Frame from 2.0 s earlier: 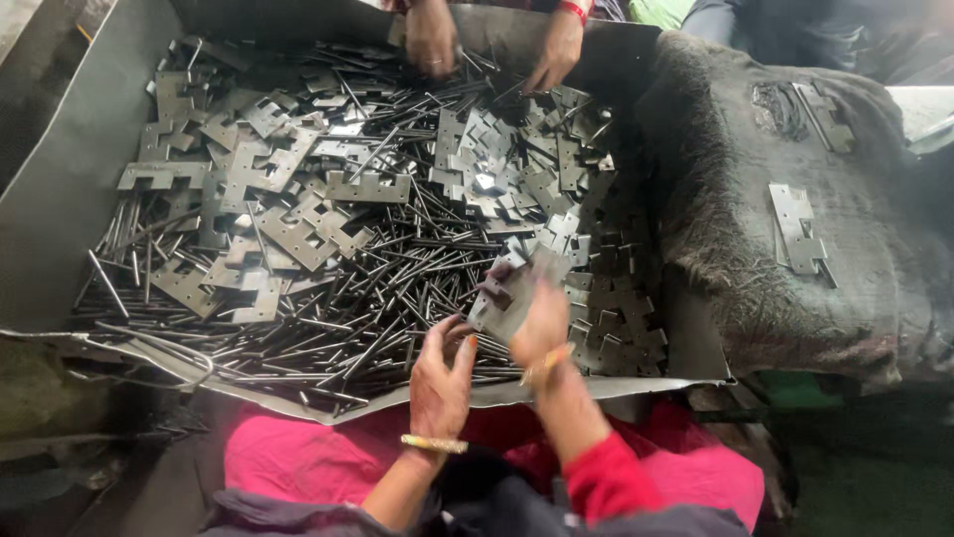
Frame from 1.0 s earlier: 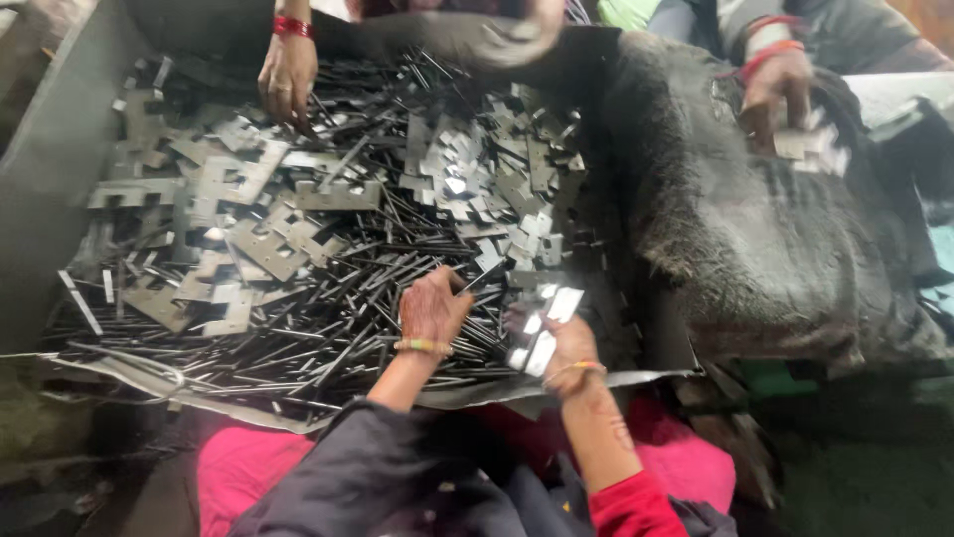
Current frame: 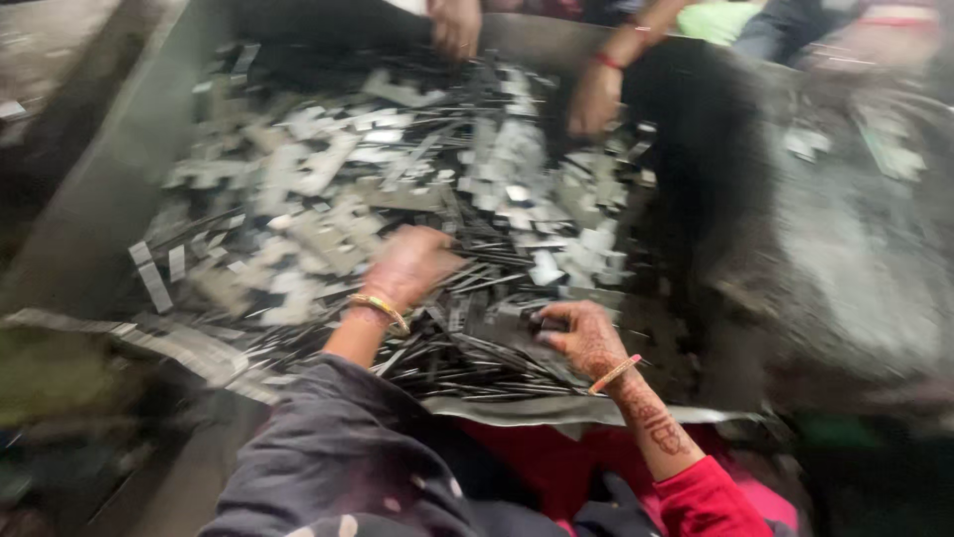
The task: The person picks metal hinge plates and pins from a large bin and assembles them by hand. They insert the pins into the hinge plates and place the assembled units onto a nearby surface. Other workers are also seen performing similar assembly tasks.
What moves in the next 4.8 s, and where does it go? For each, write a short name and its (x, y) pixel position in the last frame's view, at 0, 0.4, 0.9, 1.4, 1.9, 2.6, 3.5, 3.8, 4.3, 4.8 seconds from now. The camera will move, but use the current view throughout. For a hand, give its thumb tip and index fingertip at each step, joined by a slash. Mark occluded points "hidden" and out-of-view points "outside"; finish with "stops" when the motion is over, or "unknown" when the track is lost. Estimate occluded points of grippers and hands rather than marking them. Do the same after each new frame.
notched steel hinge plate: (510, 328) (845, 258) (873, 278) (873, 278) hidden hidden hidden hidden hidden hidden
notched steel hinge plate: (514, 316) (881, 245) (899, 281) (899, 281) hidden hidden hidden hidden hidden hidden
notched steel hinge plate: (405, 195) (408, 198) (510, 324) (504, 242) (721, 278) (570, 376) (606, 367) (870, 269) (888, 295) hidden
notched steel hinge plate: hidden hidden hidden (493, 322) (517, 318) (565, 309) (595, 354) (895, 260) (913, 292) hidden
notched steel hinge plate: hidden hidden hidden hidden hidden hidden (496, 309) (507, 303) (532, 315) (520, 317)
left hand: (448, 266)/(434, 257) (409, 239)/(404, 225) (497, 300)/(489, 302) (385, 289)/(391, 282) (540, 309)/(533, 310) (537, 311)/(533, 300) (557, 348)/(550, 330) (496, 305)/(485, 292) (458, 310)/(468, 311) (407, 293)/(423, 288)
right hand: (542, 335)/(541, 313) (851, 270)/(900, 267) (511, 320)/(505, 287) (506, 248)/(503, 252) (707, 257)/(692, 257) (590, 330)/(555, 327) (627, 374)/(624, 344) (860, 275)/(933, 258) (530, 318)/(518, 293) (532, 319)/(531, 307)

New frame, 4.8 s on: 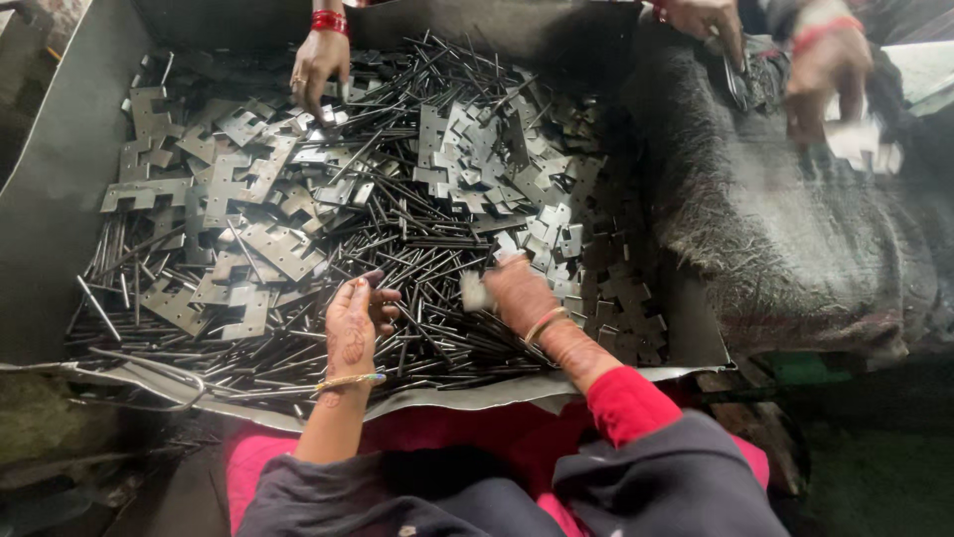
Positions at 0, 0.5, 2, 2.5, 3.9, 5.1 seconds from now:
notched steel hinge plate: (477, 291) (512, 255) hidden hidden hidden hidden
notched steel hinge plate: hidden hidden (414, 233) (386, 289) (805, 195) (812, 197)
left hand: (362, 281)/(378, 274) (501, 216)/(492, 219) (413, 265)/(394, 260) (370, 304)/(361, 289) (334, 259)/(324, 240) (549, 247)/(536, 247)
right hand: (491, 291)/(490, 280) (506, 291)/(499, 284) (527, 272)/(530, 271) (500, 289)/(498, 288) (796, 206)/(848, 200) (638, 230)/(620, 229)

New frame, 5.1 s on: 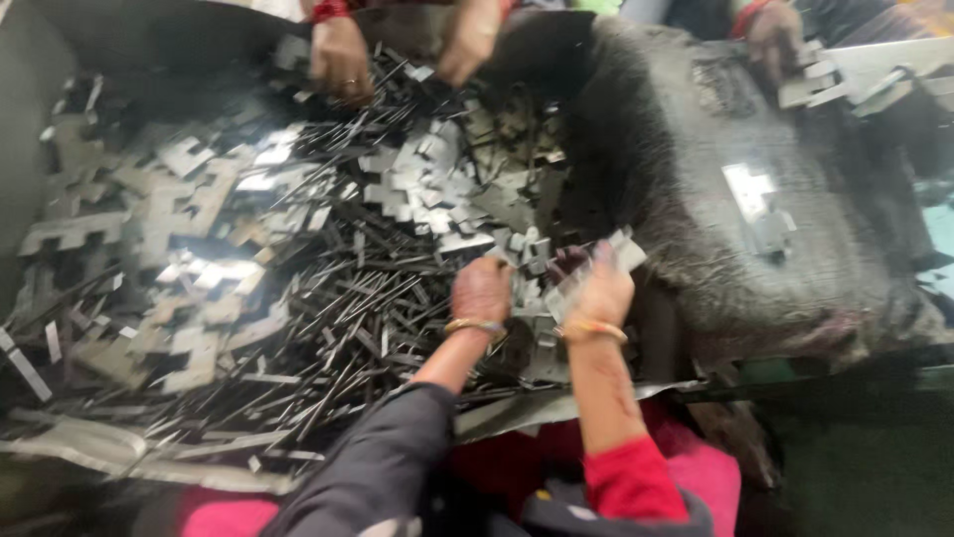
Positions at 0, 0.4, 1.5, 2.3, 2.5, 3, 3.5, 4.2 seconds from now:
notched steel hinge plate: (596, 276) (591, 327) (549, 337) (396, 382) (405, 385) (752, 213) (762, 237) (762, 237)
notched steel hinge plate: hidden hidden hidden hidden hidden hidden (454, 294) (490, 273)
left hand: (509, 267)/(496, 267) (540, 250)/(522, 239) (489, 273)/(477, 268) (382, 390)/(376, 373) (338, 371)/(327, 353) (234, 340)/(223, 337) (348, 349)/(332, 324) (454, 297)/(455, 295)
right hand: (595, 248)/(578, 247) (604, 299)/(586, 293) (567, 303)/(546, 302) (419, 379)/(421, 319) (448, 387)/(439, 361) (736, 225)/(772, 210) (445, 318)/(436, 314) (510, 278)/(501, 277)

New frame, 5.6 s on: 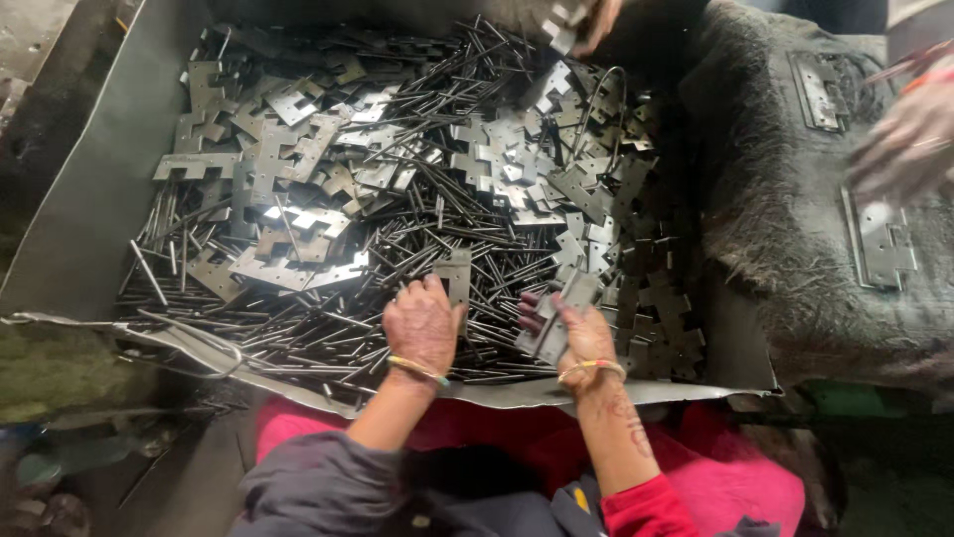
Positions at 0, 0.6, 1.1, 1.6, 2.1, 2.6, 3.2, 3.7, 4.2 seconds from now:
notched steel hinge plate: (560, 316) (518, 305) (457, 317) (851, 216) (850, 236) (850, 236) (850, 236) hidden hidden
notched steel hinge plate: (452, 277) (493, 319) (461, 306) (882, 209) (863, 231) (863, 231) hidden hidden hidden
notched steel hinge plate: hidden hidden hidden hidden (518, 288) (536, 244) (690, 350) (556, 341) (551, 329)
notched steel hinge plate: hidden hidden hidden hidden hidden hidden (575, 308) (461, 276) (525, 332)
left hand: (457, 304)/(425, 290) (494, 337)/(471, 323) (419, 283)/(429, 273) (374, 218)/(369, 215) (475, 308)/(472, 282) (456, 286)/(457, 280) (542, 313)/(531, 308) (428, 280)/(429, 267) (518, 359)/(512, 330)
right hand: (554, 296)/(548, 288) (511, 300)/(496, 295) (504, 328)/(505, 304) (854, 237)/(912, 238) (502, 302)/(498, 297) (551, 248)/(544, 249) (693, 323)/(673, 317) (556, 307)/(532, 307) (550, 307)/(535, 296)

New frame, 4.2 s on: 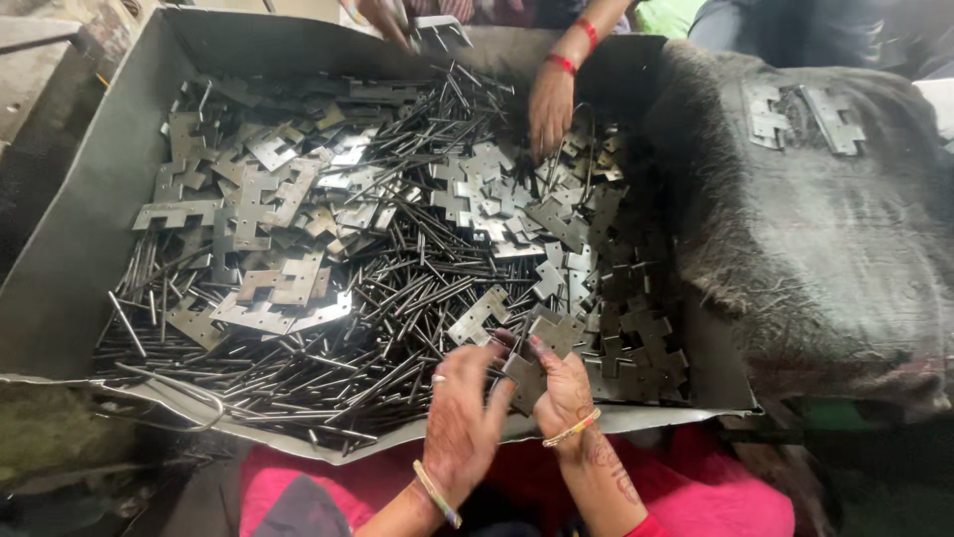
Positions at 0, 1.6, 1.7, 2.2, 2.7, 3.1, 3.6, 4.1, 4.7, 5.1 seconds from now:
notched steel hinge plate: (540, 358) (509, 370) (497, 389) (758, 252) (839, 266) (839, 266) hidden hidden hidden hidden
notched steel hinge plate: (514, 362) (500, 358) (530, 352) (665, 322) (857, 280) (857, 280) hidden hidden hidden hidden
notched steel hinge plate: hidden hidden hidden hidden (507, 326) (574, 247) (520, 259) (583, 366) (513, 319) (473, 353)
notched steel hinge plate: (479, 316) (479, 316) (479, 316) (479, 316) (479, 316) (479, 316) (496, 301) (492, 314) (485, 334) (473, 344)
left hand: (509, 390)/(502, 361) (496, 385)/(492, 361) (482, 388)/(487, 354) (292, 307)/(298, 287) (501, 355)/(495, 348) (468, 365)/(465, 338) (485, 338)/(481, 319) (480, 309)/(477, 311) (492, 346)/(494, 340) (420, 314)/(421, 301)
right hand: (538, 336)/(524, 325) (535, 331)/(546, 303) (532, 351)/(557, 301) (762, 282)/(780, 279) (589, 309)/(571, 321) (545, 241)/(543, 243) (536, 267)/(528, 258) (575, 335)/(566, 329) (491, 320)/(489, 299) (510, 361)/(498, 337)

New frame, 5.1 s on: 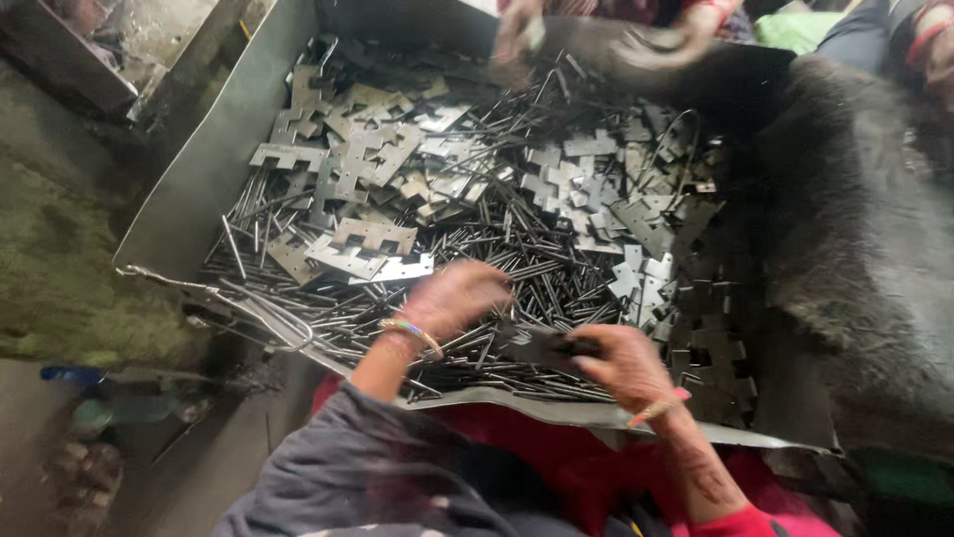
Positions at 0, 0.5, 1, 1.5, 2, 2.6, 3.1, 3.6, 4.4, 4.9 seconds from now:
notched steel hinge plate: (540, 346) (942, 315) outside outside outside outside hidden hidden hidden hidden
notched steel hinge plate: (544, 337) outside outside outside outside hidden hidden hidden hidden hidden
notched steel hinge plate: hidden hidden (561, 318) (639, 266) (720, 381) (636, 386) (598, 315) (540, 352) outside outside
notched steel hinge plate: hidden hidden hidden hidden (625, 310) (598, 318) (571, 321) (548, 340) outside outside
left hand: (497, 297)/(499, 286) (412, 256)/(424, 243) (553, 316)/(527, 283) (555, 314)/(552, 311) (593, 295)/(594, 289) (572, 311)/(567, 292) (570, 347)/(558, 324) (417, 271)/(403, 268) (539, 314)/(534, 288) (447, 310)/(448, 297)
right hand: (576, 361)/(567, 335) (943, 325)/outside (554, 348)/(549, 304) (628, 268)/(628, 268) (714, 348)/(691, 340) (653, 345)/(621, 344) (578, 323)/(579, 299) (574, 367)/(574, 339) (557, 381)/(579, 309) (528, 285)/(525, 285)

